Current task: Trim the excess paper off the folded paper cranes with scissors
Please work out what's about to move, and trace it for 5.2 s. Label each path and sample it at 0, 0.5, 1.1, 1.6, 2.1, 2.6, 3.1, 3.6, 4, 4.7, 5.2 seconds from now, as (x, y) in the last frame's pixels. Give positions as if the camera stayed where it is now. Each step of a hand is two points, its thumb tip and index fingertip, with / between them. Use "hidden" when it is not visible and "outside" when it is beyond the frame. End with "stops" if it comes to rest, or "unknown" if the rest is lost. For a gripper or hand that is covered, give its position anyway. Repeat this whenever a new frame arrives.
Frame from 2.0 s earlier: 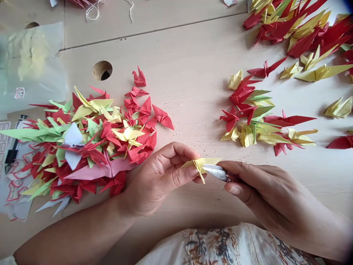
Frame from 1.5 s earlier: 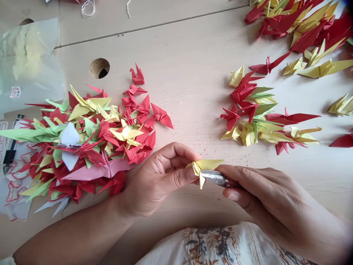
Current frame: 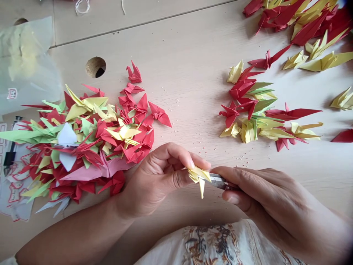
metal thread snips with pink handle: (221, 182) (220, 185) (220, 183) (219, 183) (217, 183) (217, 184) (217, 182) (215, 180) (215, 181) (231, 172) (251, 179)
yellow paper crane: (199, 175) (199, 178) (200, 176) (199, 175) (198, 175) (200, 176) (199, 174) (197, 175) (197, 175) (194, 163) (195, 164)
left hand: (201, 174)/(198, 171) (203, 176)/(196, 172) (201, 175)/(195, 171) (203, 175)/(196, 170) (201, 176)/(197, 171) (199, 177)/(198, 173) (196, 174)/(197, 170) (198, 175)/(196, 171) (198, 176)/(195, 171) (195, 162)/(194, 153) (198, 162)/(192, 156)
right hand: (226, 196)/(210, 183) (224, 202)/(199, 181) (224, 196)/(198, 173) (225, 196)/(198, 183) (222, 194)/(194, 180) (220, 192)/(193, 176) (218, 195)/(198, 183) (221, 194)/(210, 189) (221, 193)/(205, 183) (229, 194)/(212, 170) (248, 204)/(229, 198)

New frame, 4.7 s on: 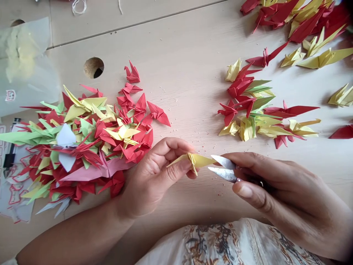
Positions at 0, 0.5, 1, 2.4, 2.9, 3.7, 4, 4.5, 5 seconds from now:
metal thread snips with pink handle: (229, 170) (249, 176) (242, 182) (221, 172) stops
left hand: (193, 160)/(193, 152) (197, 161)/(190, 155) (198, 172)/(193, 159) (200, 171)/(191, 159) (202, 172)/(194, 159) (203, 174)/(193, 161) stops
right hand: (228, 192)/(211, 169) (247, 201)/(227, 195) (242, 204)/(234, 213) (222, 177)/(216, 177) (226, 179)/(216, 170) (225, 183)/(217, 176) (225, 180)/(218, 176) (224, 179)/(213, 166) (225, 178)/(219, 177)

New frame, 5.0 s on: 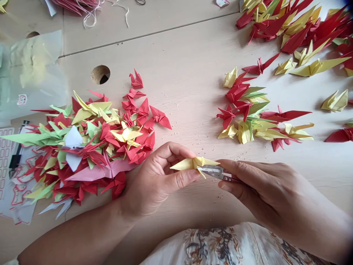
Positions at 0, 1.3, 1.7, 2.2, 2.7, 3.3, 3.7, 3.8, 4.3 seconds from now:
metal thread snips with pink handle: (218, 174) (229, 172) (245, 165) (249, 164) (264, 174) (249, 167) (247, 168) (242, 165) (268, 170)
yellow paper crane: (196, 163) (197, 164) (201, 170) (210, 178) (222, 199) (228, 196) (226, 197) (219, 193) (220, 195)
left hand: (202, 174)/(191, 161) (202, 170)/(194, 159) (205, 176)/(195, 165) (205, 171)/(195, 186) (220, 196)/(199, 204) (241, 217)/(209, 199) (235, 221)/(214, 206) (224, 216)/(209, 205) (207, 191)/(195, 201)
right hand: (224, 179)/(219, 178) (231, 181)/(227, 180) (220, 182)/(229, 175) (222, 187)/(239, 191) (249, 211)/(247, 196) (234, 193)/(232, 192) (229, 191)/(233, 190) (227, 188)/(232, 189) (253, 215)/(245, 193)

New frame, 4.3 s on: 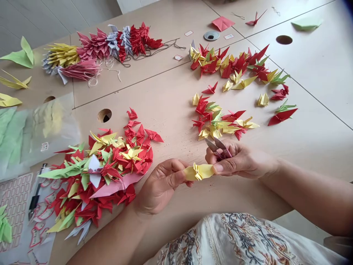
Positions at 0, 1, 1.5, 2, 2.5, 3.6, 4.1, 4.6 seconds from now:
metal thread snips with pink handle: (219, 149) (209, 144) (201, 167) (200, 169) (201, 169) (200, 170) stops
yellow paper crane: (198, 172) (183, 159) (182, 160) (182, 164) stops
left hand: (189, 171)/(185, 182) (185, 163)/(182, 155) (188, 167)/(178, 159) (187, 164)/(179, 160) (187, 166)/(177, 162) stops
right hand: (212, 174)/(216, 170) (206, 154)/(208, 165) (197, 174)/(206, 182) (198, 174)/(209, 183) (198, 173)/(206, 180) (199, 176)/(209, 185) (199, 180)/(208, 188) (202, 178)/(203, 183)

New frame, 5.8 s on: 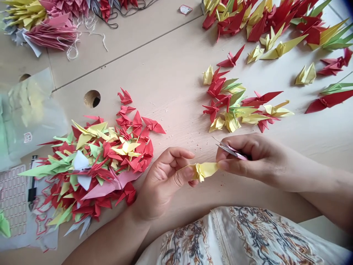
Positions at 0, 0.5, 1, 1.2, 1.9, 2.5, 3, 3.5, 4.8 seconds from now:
metal thread snips with pink handle: (232, 152) (226, 157) (252, 157) (252, 148) (242, 151) (238, 151) (239, 152) (232, 152) (281, 109)
yellow paper crane: (201, 171) (201, 171) (160, 168) (77, 186) hidden hidden hidden hidden hidden
large pile of multicolored paper cranes: (96, 166) (96, 166) (96, 166) (96, 166) (76, 186) (80, 178) (93, 179) (86, 172) (86, 172)
left hand: (194, 168)/(193, 158) (194, 163)/(190, 156) (155, 169)/(151, 168) (98, 172)/(90, 167) (162, 153)/(158, 128) (124, 136)/(115, 135) (143, 111)/(133, 107) (168, 107)/(155, 100) (235, 121)/(234, 113)
right hand: (213, 166)/(234, 171) (219, 170)/(235, 169) (254, 167)/(266, 164) (251, 159)/(261, 160) (239, 159)/(247, 161) (242, 159)/(250, 161) (241, 159)/(250, 162) (230, 162)/(233, 161) (266, 114)/(257, 126)

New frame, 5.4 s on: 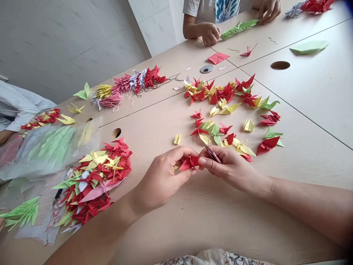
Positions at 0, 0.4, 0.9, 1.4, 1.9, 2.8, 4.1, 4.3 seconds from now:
metal thread snips with pink handle: (212, 154) (210, 153) (205, 168) (203, 170) (200, 181) (200, 182) (198, 178) (198, 177)
red paper crane: (190, 163) (192, 168) (186, 176) (179, 169) (181, 170) stops
left hand: (198, 169)/(201, 162) (196, 173)/(194, 165) (186, 180)/(185, 172) (180, 171)/(179, 163) (182, 174)/(181, 166) (184, 177)/(183, 170) (184, 174)/(181, 169) (184, 173)/(182, 167)
right hand: (194, 159)/(205, 169) (192, 162)/(205, 176) (192, 177)/(200, 186) (193, 177)/(206, 188) (194, 188)/(211, 199) (194, 186)/(202, 194) (195, 184)/(204, 189) (195, 182)/(202, 188)

